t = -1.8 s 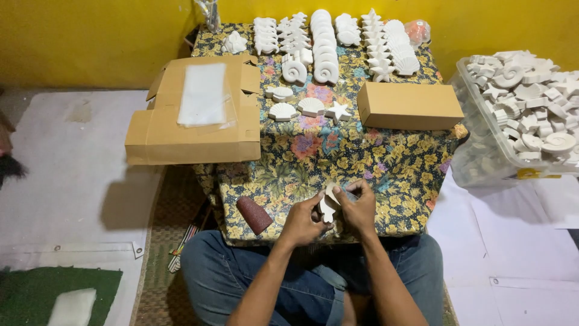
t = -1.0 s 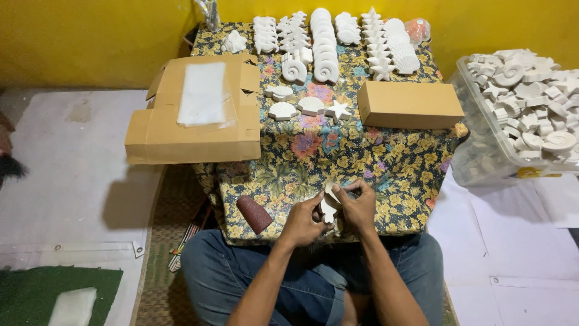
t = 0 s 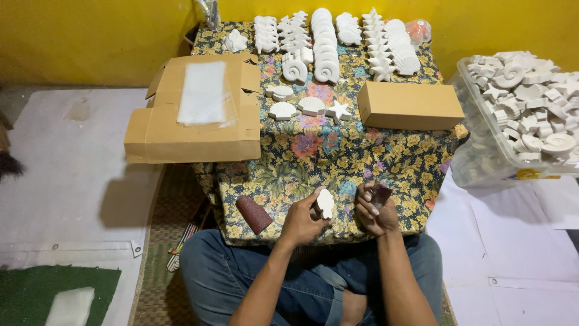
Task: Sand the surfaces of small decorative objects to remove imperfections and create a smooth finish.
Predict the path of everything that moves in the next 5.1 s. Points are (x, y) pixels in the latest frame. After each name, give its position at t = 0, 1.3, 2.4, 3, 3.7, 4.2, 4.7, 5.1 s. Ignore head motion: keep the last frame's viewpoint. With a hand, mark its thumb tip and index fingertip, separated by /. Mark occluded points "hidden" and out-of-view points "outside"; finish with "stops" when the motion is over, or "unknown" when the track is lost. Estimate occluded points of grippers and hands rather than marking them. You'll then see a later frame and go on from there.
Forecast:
small folded sandpaper piece: (380, 195) (331, 193) (330, 195) (328, 201) stops
right hand: (379, 183)/(369, 187) (334, 186)/(344, 193) (333, 189)/(345, 195) (328, 194)/(340, 199) (329, 201)/(342, 201) (326, 193)/(339, 195) stops

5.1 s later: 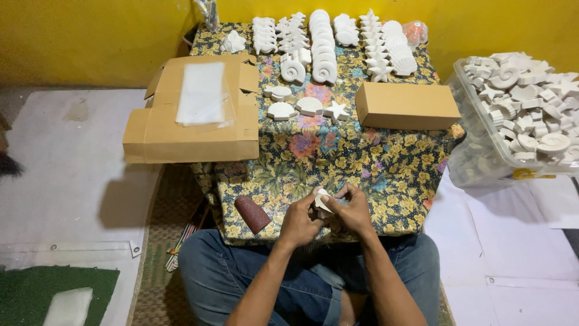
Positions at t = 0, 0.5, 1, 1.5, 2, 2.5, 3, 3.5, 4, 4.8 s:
right hand: (322, 196)/(336, 198) (329, 186)/(340, 192) (323, 198)/(336, 201) (327, 186)/(339, 193) (325, 199)/(337, 201) (325, 196)/(338, 200) (327, 189)/(339, 195) (326, 197)/(338, 201) (325, 189)/(338, 195) (325, 190)/(337, 196)

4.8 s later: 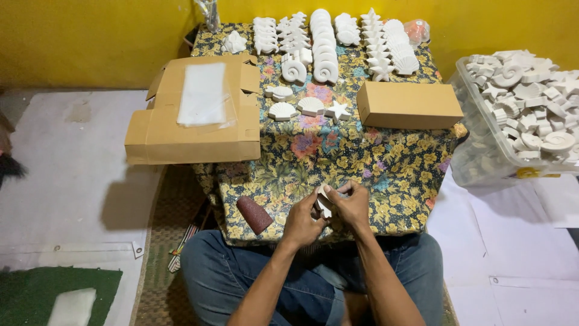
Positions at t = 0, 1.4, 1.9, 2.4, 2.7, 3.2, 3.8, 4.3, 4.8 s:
white plaster fish: (323, 206) (324, 206) (325, 206) (322, 201) (320, 200) stops
small folded sandpaper piece: (325, 192) (324, 193) (326, 193) (335, 189) (333, 202) (330, 226) (335, 228) stops
left hand: (327, 218)/(320, 186) (328, 221)/(327, 194) (325, 222)/(327, 200) (333, 220)/(320, 186) (335, 218)/(319, 186) (328, 217)/(313, 180) (330, 214)/(310, 185) stops
right hand: (326, 189)/(338, 194) (325, 189)/(339, 194) (329, 186)/(340, 192) (342, 182)/(350, 190) (333, 195)/(338, 178) (322, 221)/(320, 181) (327, 228)/(322, 190) (325, 230)/(321, 192) (324, 233)/(318, 193)

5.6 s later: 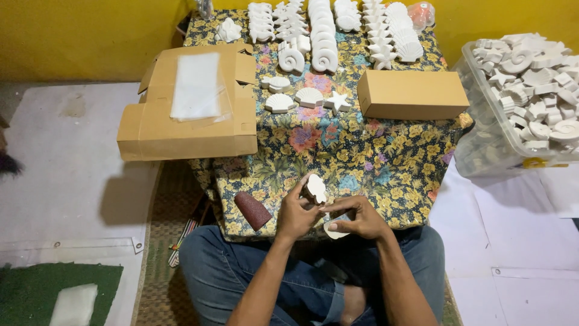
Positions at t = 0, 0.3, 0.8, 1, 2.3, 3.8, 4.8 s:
white plaster fish: (316, 188) (320, 190) (320, 190) (322, 192) (294, 189) (281, 154) hidden
small folded sandpaper piece: (337, 227) (337, 228) (337, 230) (335, 230) (349, 218) (347, 220) (349, 215)
left hand: (325, 206)/(309, 173) (328, 213)/(313, 176) (326, 214)/(314, 178) (325, 216)/(315, 179) (305, 206)/(300, 184) (297, 170)/(264, 140) (338, 83)/(310, 94)
right hand: (330, 228)/(323, 209) (328, 229)/(326, 179) (322, 231)/(310, 192) (322, 232)/(311, 188) (341, 217)/(344, 166) (340, 219)/(341, 170) (348, 212)/(343, 170)

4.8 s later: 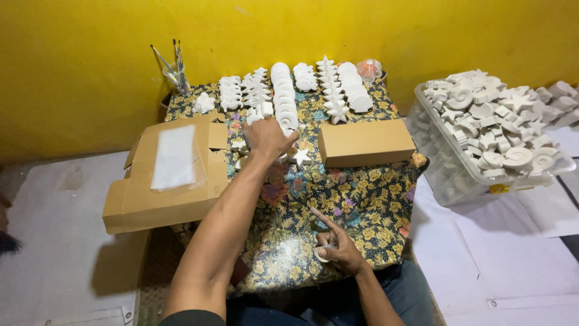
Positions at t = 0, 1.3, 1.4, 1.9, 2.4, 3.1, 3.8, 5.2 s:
small folded sandpaper piece: (323, 254) (325, 250) (323, 250) (322, 250) (324, 248) (330, 248) (332, 247) (317, 228)
white plaster spiral shell: (288, 121) (288, 121) (288, 121) (290, 120) (284, 103) (259, 165) (260, 170) (298, 225)
left hand: (301, 130)/(276, 143) (306, 129)/(275, 95) (305, 131)/(276, 97) (306, 131)/(279, 96) (302, 108)/(272, 88) (242, 178)/(258, 151) (256, 197)/(260, 151) (308, 234)/(301, 211)
right hand: (319, 251)/(315, 209) (322, 247)/(316, 207) (320, 247)/(316, 207) (318, 246)/(314, 207) (320, 245)/(315, 205) (328, 246)/(319, 206) (329, 244)/(320, 206) (318, 220)/(322, 225)

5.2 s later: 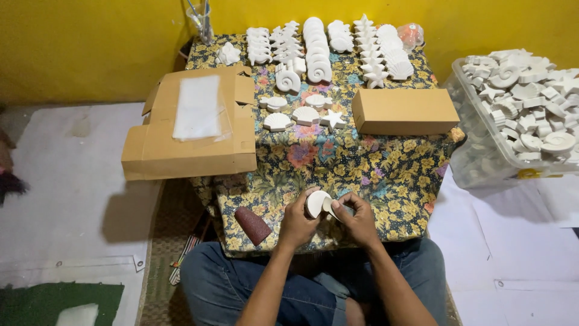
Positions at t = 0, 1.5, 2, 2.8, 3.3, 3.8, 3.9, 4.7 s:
small folded sandpaper piece: (331, 208) (334, 208) (328, 200) (324, 202) (329, 197) (323, 203) (320, 200) (314, 203)
white plaster spiral shell: (318, 204) (313, 200) (314, 200) (314, 201) (310, 202) (307, 198) (308, 198) (313, 198)
left hand: (323, 214)/(318, 189) (320, 211)/(314, 185) (321, 208)/(314, 184) (318, 210)/(314, 187) (317, 212)/(313, 187) (314, 209)/(304, 181) stops
right hand: (333, 201)/(336, 206) (319, 218)/(325, 193) (324, 209)/(319, 199) (319, 212)/(313, 203) (324, 205)/(319, 196) (317, 208)/(319, 194) (316, 209)/(318, 196) (316, 215)/(310, 207)

